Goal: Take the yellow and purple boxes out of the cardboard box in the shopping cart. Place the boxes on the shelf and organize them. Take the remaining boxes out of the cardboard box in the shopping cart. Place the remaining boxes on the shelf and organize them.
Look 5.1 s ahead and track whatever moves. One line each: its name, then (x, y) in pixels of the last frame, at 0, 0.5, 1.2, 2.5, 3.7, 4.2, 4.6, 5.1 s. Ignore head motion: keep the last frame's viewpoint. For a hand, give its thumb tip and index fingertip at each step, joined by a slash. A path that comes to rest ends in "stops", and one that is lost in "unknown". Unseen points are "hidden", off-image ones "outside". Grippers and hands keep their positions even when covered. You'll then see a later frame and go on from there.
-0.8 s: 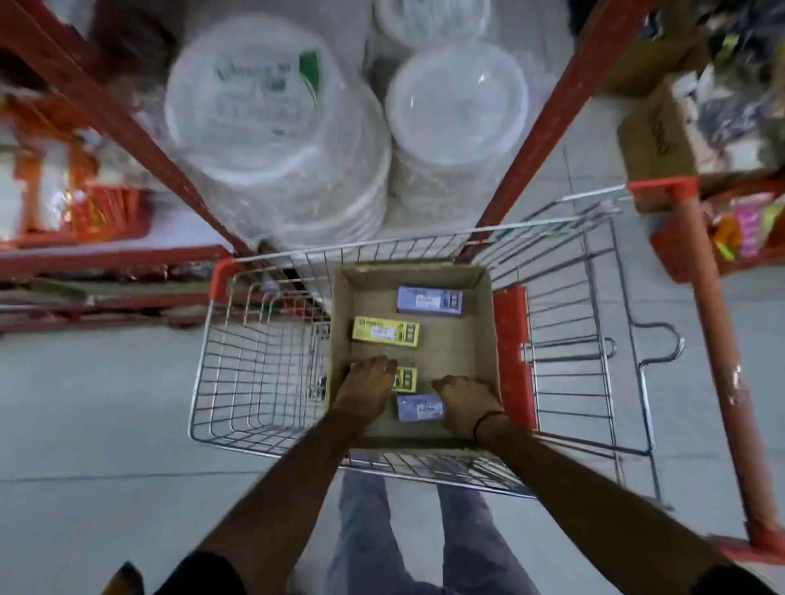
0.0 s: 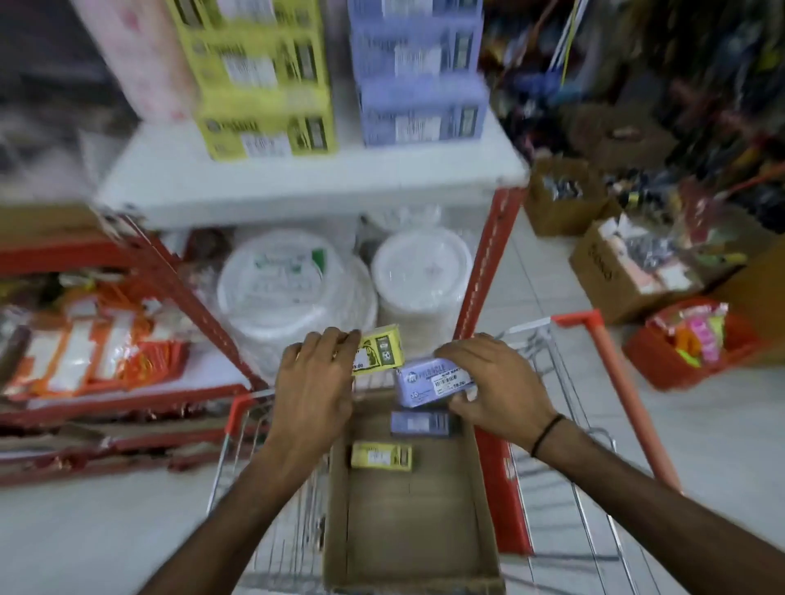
yellow box: (369, 352) (270, 37) (264, 72) hidden (223, 43) stops
purple box: (435, 379) (420, 80) (405, 86) hidden hidden (406, 94) stops
yellow box: (381, 456) hidden hidden (392, 453) (256, 157) outside outside outside
purple box: (421, 423) hidden hidden (411, 421) (416, 64) (418, 44) (415, 43) (410, 47)
left hand: (331, 390)/(350, 340) (241, 115)/(253, 32) (255, 124)/(258, 54) (364, 471)/(375, 441) (227, 207)/(231, 127) (229, 81)/(243, 1) (233, 64)/outside (237, 64)/outside
right hand: (461, 395)/(442, 355) (464, 118)/(447, 45) (414, 108)/(424, 53) (430, 432)/(421, 405) (450, 90)/outside (436, 75)/outside (423, 50)/outside (374, 64)/outside

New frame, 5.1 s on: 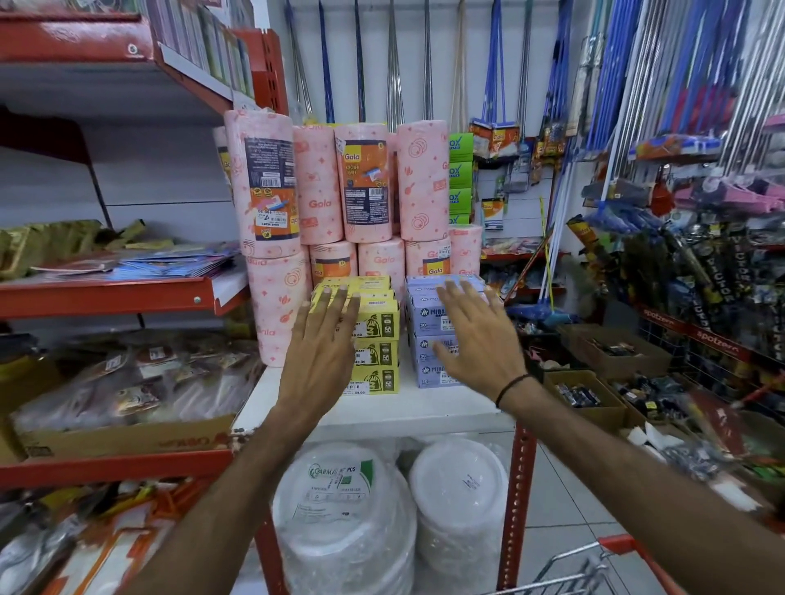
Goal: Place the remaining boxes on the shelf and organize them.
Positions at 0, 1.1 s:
left hand: (350, 343)/(347, 298) (435, 355)/(442, 309)
right hand: (429, 343)/(436, 291) (480, 347)/(480, 303)

